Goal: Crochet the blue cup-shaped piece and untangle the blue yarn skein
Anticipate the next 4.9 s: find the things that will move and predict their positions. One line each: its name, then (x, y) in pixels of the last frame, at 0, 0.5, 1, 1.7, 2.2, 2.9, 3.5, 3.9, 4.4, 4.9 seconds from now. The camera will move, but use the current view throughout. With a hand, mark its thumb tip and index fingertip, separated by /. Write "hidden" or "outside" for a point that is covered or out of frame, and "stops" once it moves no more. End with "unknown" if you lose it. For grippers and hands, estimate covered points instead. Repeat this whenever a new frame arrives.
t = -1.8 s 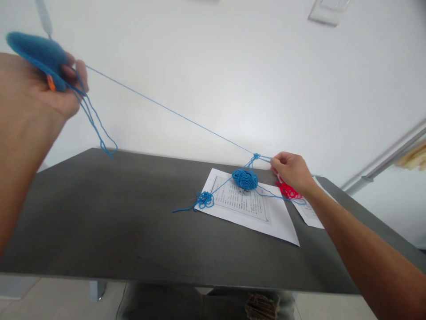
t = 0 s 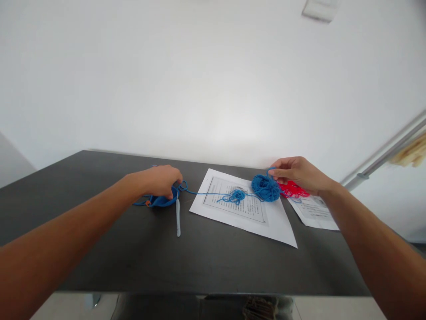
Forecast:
small tangle of blue yarn: (236, 196) (236, 196) (236, 196) (236, 196) (236, 196) (238, 199) (313, 159) (298, 171) (341, 158) (321, 131)
right hand: (266, 173)/(271, 175) (269, 182)/(268, 181) (247, 193)/(243, 184) (235, 198)/(235, 192) (176, 189)/(181, 196) (232, 200)/(236, 191) (308, 149)/(310, 160) (301, 167)/(298, 166) (328, 144)/(338, 154) (307, 113)/(311, 126)

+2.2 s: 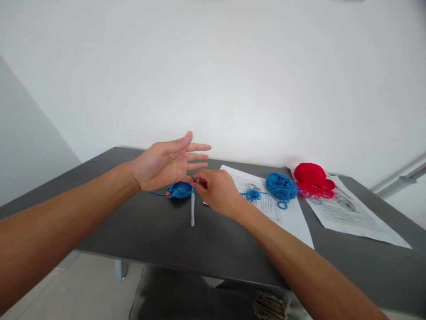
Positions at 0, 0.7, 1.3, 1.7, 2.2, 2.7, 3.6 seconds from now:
blue yarn skein: (281, 187) (281, 187) (281, 187) (281, 187) (281, 187) (284, 186) (291, 184)
small tangle of blue yarn: (252, 195) (251, 195) (336, 156) (318, 169) (371, 155) (347, 126) (364, 141)
left hand: (194, 135)/(212, 150) (230, 185)/(230, 178) (257, 166)/(245, 182) (224, 143)/(216, 157) (189, 163)/(186, 163) (286, 206)/(281, 190) (264, 153)/(267, 158)
right hand: (192, 182)/(196, 189) (244, 195)/(249, 188) (330, 145)/(332, 158) (321, 165)/(318, 164) (356, 140)/(368, 151) (330, 106)/(335, 121) (350, 125)/(358, 137)

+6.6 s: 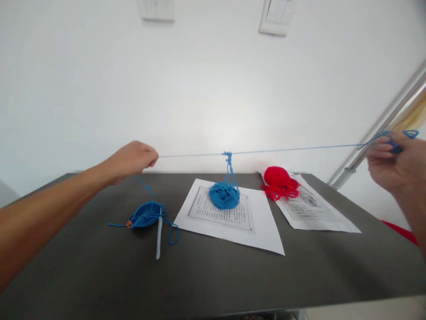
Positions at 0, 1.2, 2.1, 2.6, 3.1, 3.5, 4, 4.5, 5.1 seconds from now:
left hand: (156, 163)/(151, 165) (214, 221)/(212, 220) (216, 204)/(211, 211) (215, 200)/(209, 213) (215, 208)/(213, 210) (222, 217)/(220, 211) (214, 202)/(210, 211) (215, 201)/(208, 215) (209, 199)/(205, 212)

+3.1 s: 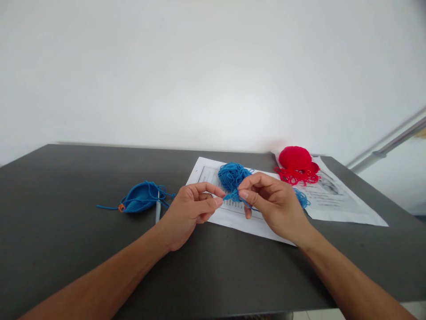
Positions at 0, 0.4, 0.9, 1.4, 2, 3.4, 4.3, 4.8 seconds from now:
small tangle of blue yarn: (302, 199) (302, 199) (302, 199) (302, 199) (302, 199) (302, 199) (297, 205) (295, 207)
left hand: (228, 198)/(223, 198) (236, 208)/(231, 199) (226, 189)/(219, 199) (227, 188)/(216, 204) (218, 185)/(212, 200) (205, 177)/(194, 192) (195, 169)/(188, 187) (198, 177)/(185, 194)
right hand: (237, 192)/(241, 195) (235, 190)/(234, 188) (240, 187)/(240, 184) (234, 195)/(240, 197) (254, 187)/(256, 181) (271, 53)/(266, 54) (256, 198)/(260, 206) (290, 209)/(282, 202)

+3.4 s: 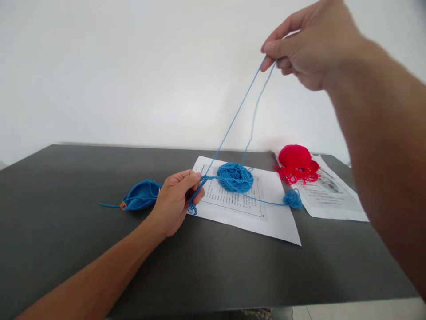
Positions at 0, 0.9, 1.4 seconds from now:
left hand: (203, 175)/(193, 190) (194, 168)/(186, 185) (196, 175)/(183, 191)
right hand: (267, 53)/(262, 54) (254, 195)/(258, 203) (289, 206)/(281, 200)

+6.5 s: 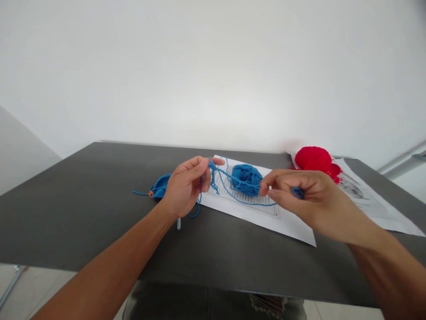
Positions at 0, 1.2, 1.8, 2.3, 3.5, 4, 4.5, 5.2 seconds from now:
small tangle of blue yarn: (297, 192) (260, 175) (275, 182) hidden (220, 195) (216, 195) (238, 175) (255, 172)
left hand: (213, 158)/(209, 174) (222, 171)/(215, 185) (201, 159)/(193, 171) (196, 158)/(191, 169) (203, 163)/(189, 176) (208, 171)/(194, 183) (206, 170)/(191, 182) (206, 174)/(186, 185)
right hand: (267, 191)/(300, 206) (239, 160)/(245, 171) (246, 192)/(245, 188) unknown

